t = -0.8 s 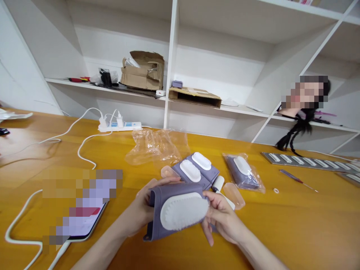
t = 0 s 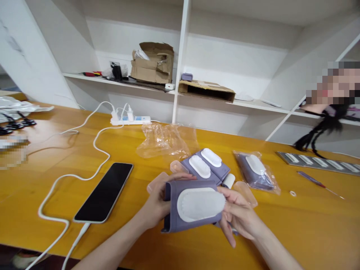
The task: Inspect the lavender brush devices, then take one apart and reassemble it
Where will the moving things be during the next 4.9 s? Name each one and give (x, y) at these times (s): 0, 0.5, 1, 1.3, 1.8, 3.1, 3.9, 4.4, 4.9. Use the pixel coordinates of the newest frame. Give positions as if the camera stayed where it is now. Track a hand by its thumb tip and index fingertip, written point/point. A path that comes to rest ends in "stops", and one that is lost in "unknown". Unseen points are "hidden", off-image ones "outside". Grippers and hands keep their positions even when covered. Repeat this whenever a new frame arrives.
lavender brush housing: (192, 204) (202, 186) (200, 185) (197, 188) (195, 192) (192, 198) (191, 202) (191, 209) (190, 210)
white oval brush head: (201, 204) (206, 184) (204, 184) (202, 188) (198, 192) (196, 200) (195, 203) (195, 212) (195, 213)
left hand: (188, 200)/(191, 177) (144, 174)/(145, 158) (165, 173)/(168, 161) (180, 188)/(179, 160) (176, 188)/(179, 184) (184, 201)/(185, 170) (187, 197)/(184, 174) (189, 206)/(189, 186) (184, 205)/(189, 184)
right hand: (220, 200)/(203, 190) (222, 188)/(212, 180) (220, 189)/(216, 187) (217, 191)/(208, 182) (214, 193)/(205, 186) (213, 199)/(205, 193) (212, 200)/(203, 195) (214, 204)/(200, 200) (214, 203)/(200, 198)

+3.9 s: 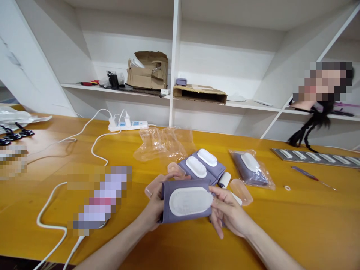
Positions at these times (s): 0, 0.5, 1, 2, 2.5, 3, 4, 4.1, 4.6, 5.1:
lavender brush housing: (187, 200) (186, 203) (184, 203) (192, 205) (190, 205) (194, 199) (187, 199) (188, 199) (186, 200) (153, 165)
white oval brush head: (191, 201) (190, 207) (189, 208) (192, 209) (192, 210) (198, 205) (200, 206) (202, 202) (200, 212) (252, 169)
left hand: (182, 196)/(180, 174) (184, 204)/(184, 185) (180, 203)/(184, 184) (181, 202)/(185, 187) (184, 205)/(186, 190) unknown
right hand: (207, 197)/(199, 194) (209, 200)/(196, 198) (208, 199)/(195, 196) (206, 247)/(202, 184) (209, 247)/(205, 186) (207, 232)/(204, 180) (207, 210)/(200, 193) (208, 210)/(202, 192) (206, 214)/(198, 193) (246, 176)/(257, 187)

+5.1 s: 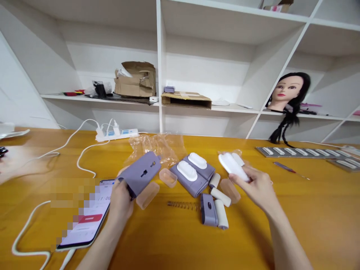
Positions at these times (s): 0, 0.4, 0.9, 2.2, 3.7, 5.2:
lavender brush housing: (141, 173) (138, 175) (143, 178) (135, 184) stops
white oval brush head: (233, 167) (260, 201) (247, 201) stops
lavender brush device with clear cap: (238, 159) (238, 159) (238, 159) (236, 164) (155, 180) (146, 174)
clear plastic bag: (240, 155) (240, 155) (240, 155) (236, 163) (157, 181) (148, 175)
lavender brush device: (200, 165) (200, 165) (200, 165) (200, 165) (211, 158) (216, 162)
lavender brush device: (188, 176) (188, 176) (188, 176) (188, 176) (188, 176) (204, 158)
left hand: (134, 175)/(134, 167) (133, 176)/(131, 169) (131, 184)/(133, 171) (162, 197)/(168, 187) (149, 180)/(153, 170) (140, 175)/(146, 166)
right hand: (230, 174)/(241, 184) (255, 204)/(269, 217) (243, 206)/(253, 213) (234, 172)/(245, 163) (213, 164)/(219, 156) (205, 170)/(213, 154)

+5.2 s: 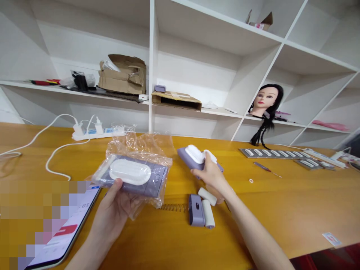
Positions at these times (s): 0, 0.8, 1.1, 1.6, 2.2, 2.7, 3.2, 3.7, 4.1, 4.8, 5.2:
white oval brush head: (231, 201) (231, 201) (231, 201) (230, 200) (222, 194) (215, 190) (214, 186) (211, 188) stops
lavender brush device with clear cap: (133, 175) (135, 175) (109, 170) (99, 174) (119, 175) (136, 176) (130, 170) (151, 180) (149, 182) (153, 186) (150, 184)
clear plastic bag: (135, 177) (137, 177) (111, 170) (99, 174) (119, 172) (138, 176) (132, 169) (154, 183) (151, 185) stops
lavender brush device: (193, 158) (224, 163) (223, 163) stops
lavender end cap with spring: (196, 210) (196, 210) (196, 210) (196, 210) (188, 215) (185, 208) (185, 207) (183, 212) stops
white lint roller: (208, 214) (208, 214) (208, 214) (208, 214) (204, 214) (202, 213) (200, 212) stops
white lint roller: (207, 197) (207, 197) (207, 197) (207, 197) (196, 196) (191, 196) (190, 194) hidden hidden hidden (187, 195)
clear pinkish plastic cover: (215, 191) (215, 191) (215, 191) (215, 191) (206, 187) hidden hidden hidden (198, 184) hidden hidden
left hand: (126, 177)/(133, 167) (127, 175)/(135, 167) (102, 172)/(112, 162) (96, 179)/(97, 172) (116, 177)/(114, 171) (133, 178)/(134, 176) (127, 171)/(126, 167) (136, 174)/(143, 171) (133, 171)/(144, 167) (140, 174)/(147, 169) (137, 171)/(145, 167)
right hand: (194, 170)/(201, 155) (224, 163)/(226, 162) (221, 163)/(224, 161) (228, 191)/(224, 179) (203, 196)/(201, 180) (188, 211)/(187, 186) (187, 202)/(186, 182) (186, 189)/(182, 169) (175, 190)/(171, 178) (173, 187)/(165, 175) (175, 189)/(169, 176)

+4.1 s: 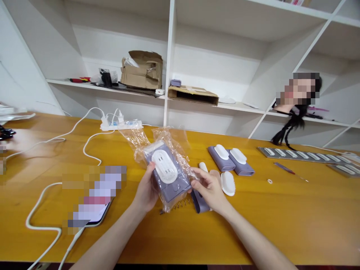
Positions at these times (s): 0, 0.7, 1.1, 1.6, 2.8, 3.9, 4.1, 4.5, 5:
lavender brush device with clear cap: (167, 171) (171, 175) (169, 173) (176, 171) (170, 171) (174, 194) (175, 178) (170, 173) (168, 170)
clear plastic bag: (169, 174) (172, 177) (170, 176) (176, 173) (171, 174) (177, 197) (177, 180) (173, 175) (171, 170)
left hand: (153, 160)/(162, 157) (159, 163)/(165, 160) (157, 161)/(163, 157) (162, 159)/(169, 156) (159, 160)/(162, 157) (172, 170)/(177, 165) (168, 166)/(171, 161) (161, 162)/(164, 159) (157, 159)/(163, 154)
right hand: (191, 181)/(188, 169) (190, 178)/(183, 166) (192, 179)/(186, 167) (192, 177)/(188, 167) (193, 176)/(187, 169) (208, 164)/(203, 151) (200, 169)/(197, 156) (193, 176)/(190, 166) (188, 179)/(183, 165)

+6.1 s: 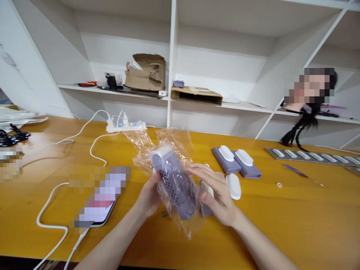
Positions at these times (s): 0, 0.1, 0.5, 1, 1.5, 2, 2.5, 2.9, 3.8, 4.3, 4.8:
lavender brush device with clear cap: (174, 181) (173, 180) (154, 162) (155, 163) (156, 163) (171, 165) (186, 159) (187, 160) (183, 166) (201, 158) (213, 150)
clear plastic bag: (174, 187) (174, 186) (160, 171) (164, 175) (163, 166) (186, 178) (194, 172) (196, 170) (190, 167) (163, 152) (144, 145)
left hand: (160, 169)/(171, 166) (156, 165)/(170, 163) (135, 157)/(148, 149) (135, 156)/(151, 149) (140, 155)/(151, 149) (150, 160)/(167, 154) (163, 167)/(165, 154) (141, 180)/(139, 161) (156, 156)/(159, 154) (134, 154)/(137, 152) (122, 153)/(122, 150)
right hand: (202, 193)/(189, 171) (208, 194)/(192, 177) (197, 191)/(190, 199) (200, 192)/(192, 178) (201, 183)/(199, 191) (193, 186)/(191, 162) (196, 178)/(200, 159) (199, 176)/(203, 161) (204, 170)/(201, 164) (219, 160)/(218, 158) (231, 155)/(229, 150)

